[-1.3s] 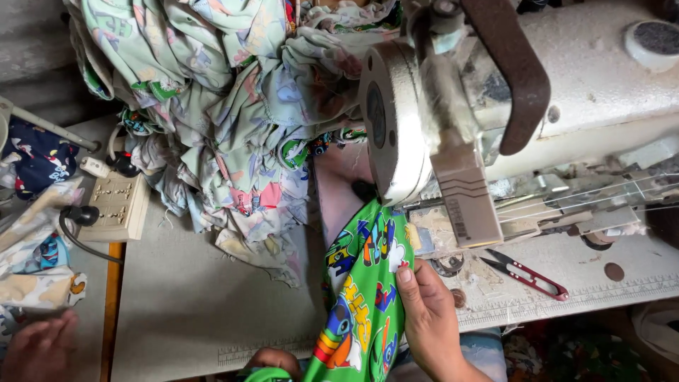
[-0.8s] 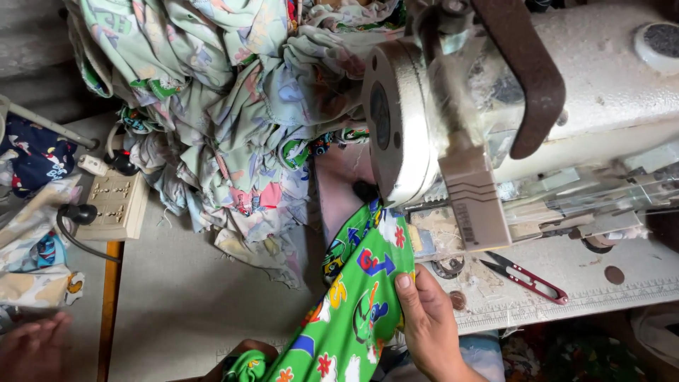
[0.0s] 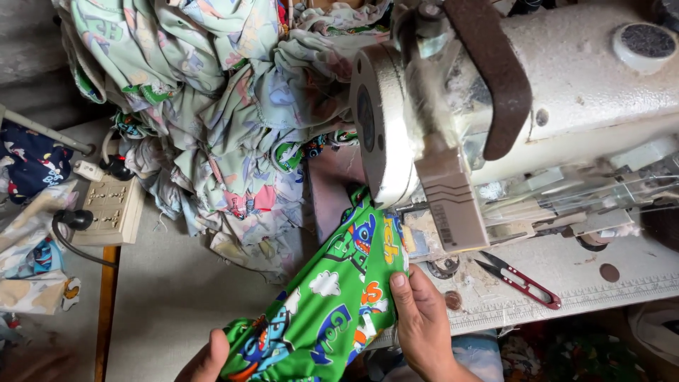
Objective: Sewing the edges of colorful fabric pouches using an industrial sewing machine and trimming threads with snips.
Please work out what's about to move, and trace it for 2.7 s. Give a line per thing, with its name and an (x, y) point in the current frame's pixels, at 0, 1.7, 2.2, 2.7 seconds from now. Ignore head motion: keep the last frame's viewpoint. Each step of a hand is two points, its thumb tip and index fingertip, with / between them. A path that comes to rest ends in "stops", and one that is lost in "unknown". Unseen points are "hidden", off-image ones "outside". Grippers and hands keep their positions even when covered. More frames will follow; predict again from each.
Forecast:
green cartoon-print fabric pouch: (324, 297) (341, 234) stops
left hand: (212, 320)/(276, 344) outside outside (139, 374)/(137, 369)

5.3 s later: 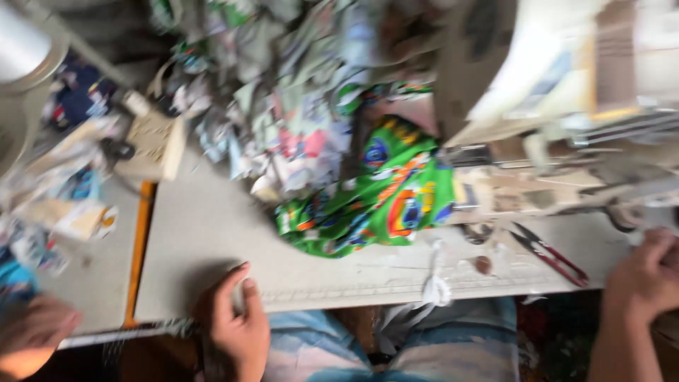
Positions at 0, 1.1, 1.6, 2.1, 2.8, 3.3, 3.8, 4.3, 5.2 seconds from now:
green cartoon-print fabric pouch: (377, 199) (388, 215) (387, 211) (384, 193) (343, 209) (343, 209) (352, 207) (347, 232) (348, 258)
red thread snips: (552, 257) (552, 257) (552, 257) (552, 257) (443, 211) (437, 216) (474, 257) (413, 282) (425, 328)
left hand: (242, 280)/(245, 270) (423, 142)/(414, 147) (429, 130)/(418, 139) (380, 139)/(387, 139) (411, 205)/(403, 197) (411, 207)/(406, 201) (404, 232)/(416, 246) (375, 285)/(378, 303) (372, 336)/(413, 327)

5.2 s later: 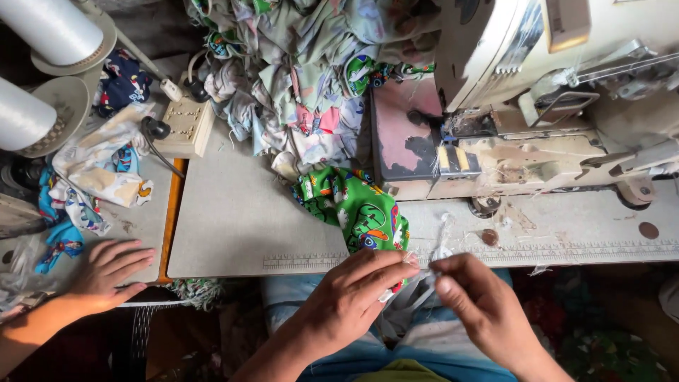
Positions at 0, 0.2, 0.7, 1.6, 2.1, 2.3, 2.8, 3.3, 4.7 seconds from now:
green cartoon-print fabric pouch: (359, 218) (358, 217) (360, 219) (357, 220) (359, 224) (360, 223) (359, 225) (366, 239) (361, 351)
red thread snips: (429, 284) (431, 294) (437, 297) (446, 302) (439, 294) (441, 303) (450, 319) (458, 334) (547, 218)
left hand: (379, 282)/(415, 268) (394, 283)/(421, 271) (408, 290)/(435, 278) (382, 259)/(379, 238) (392, 267)/(387, 241) (396, 273)/(390, 246) (405, 281)/(402, 252) (365, 328)/(361, 331) (314, 283)/(328, 280)
right hand: (443, 281)/(438, 272) (422, 304)/(429, 301) (420, 299)/(448, 304) (427, 303)/(436, 281) (423, 298)/(431, 282) (421, 310)/(433, 290) (435, 294)/(438, 283) (451, 312)/(443, 312) (456, 357)/(442, 347)

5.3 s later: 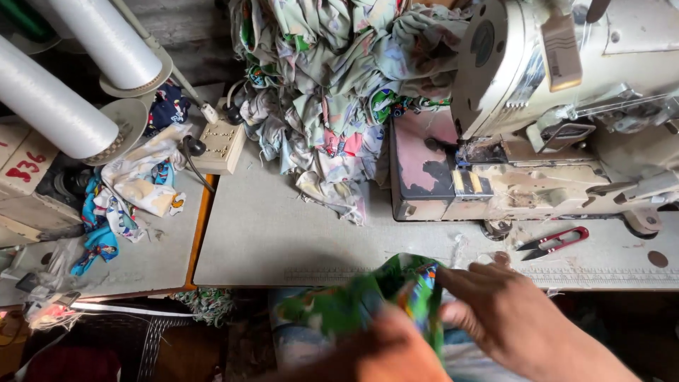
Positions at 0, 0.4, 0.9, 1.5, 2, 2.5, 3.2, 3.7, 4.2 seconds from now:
green cartoon-print fabric pouch: (371, 308) (435, 323) (441, 295) (470, 284) (398, 201) (405, 214) (400, 214) (400, 198) (421, 213)
left hand: (432, 284)/(438, 291) (431, 267)/(442, 270) (436, 272)/(433, 266) (426, 285)/(408, 277) (443, 128)/(438, 133) (442, 143)/(448, 134) (448, 124)/(446, 123) (436, 114)/(430, 101) (368, 267)/(369, 225)
right hand: (449, 307)/(456, 305) (452, 308)/(438, 308) (497, 311)/(496, 308) (538, 325)/(527, 340) (460, 246)/(457, 250) (464, 273)/(466, 265) (452, 282)/(452, 273) (463, 221)/(459, 217) (467, 240)/(448, 244)

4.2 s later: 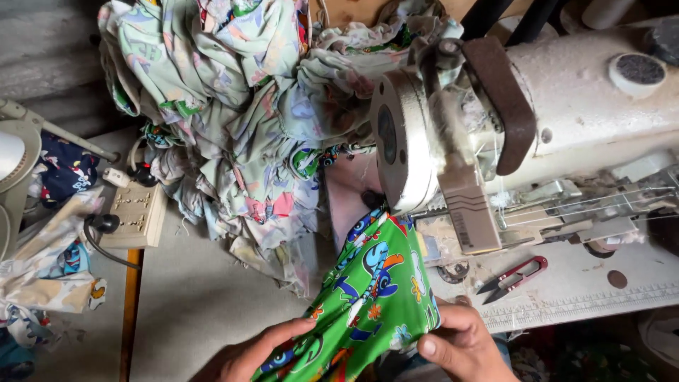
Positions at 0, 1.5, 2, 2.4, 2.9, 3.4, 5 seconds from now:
green cartoon-print fabric pouch: (366, 297) (338, 286) (340, 301) (332, 292) (320, 279) (367, 301) (338, 303)
left hand: outside/(313, 310) (258, 322)/(261, 342) (231, 334)/(238, 360) (219, 304)/(220, 327) (220, 280)/(213, 281) (267, 374)/(278, 348) (223, 353)/(230, 340)
right hand: (417, 335)/(399, 331) (413, 282)/(412, 302) (422, 303)/(414, 307) (419, 323)/(412, 314) (414, 297)/(417, 289) (427, 311)/(421, 313) (419, 297)/(424, 304)

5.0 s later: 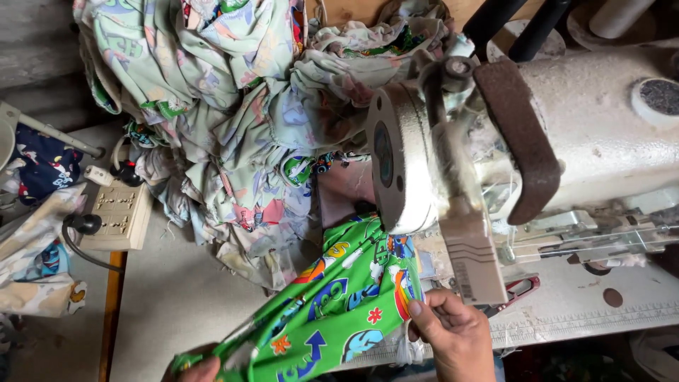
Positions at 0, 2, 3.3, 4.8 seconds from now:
green cartoon-print fabric pouch: (329, 308) (334, 254) (304, 243) (277, 267)
red thread snips: (516, 292) (516, 292) (516, 292) (500, 290)
left hand: (211, 356)/(219, 342) (361, 184)/(361, 189) (299, 179)/(292, 181) (370, 243)/(373, 235)

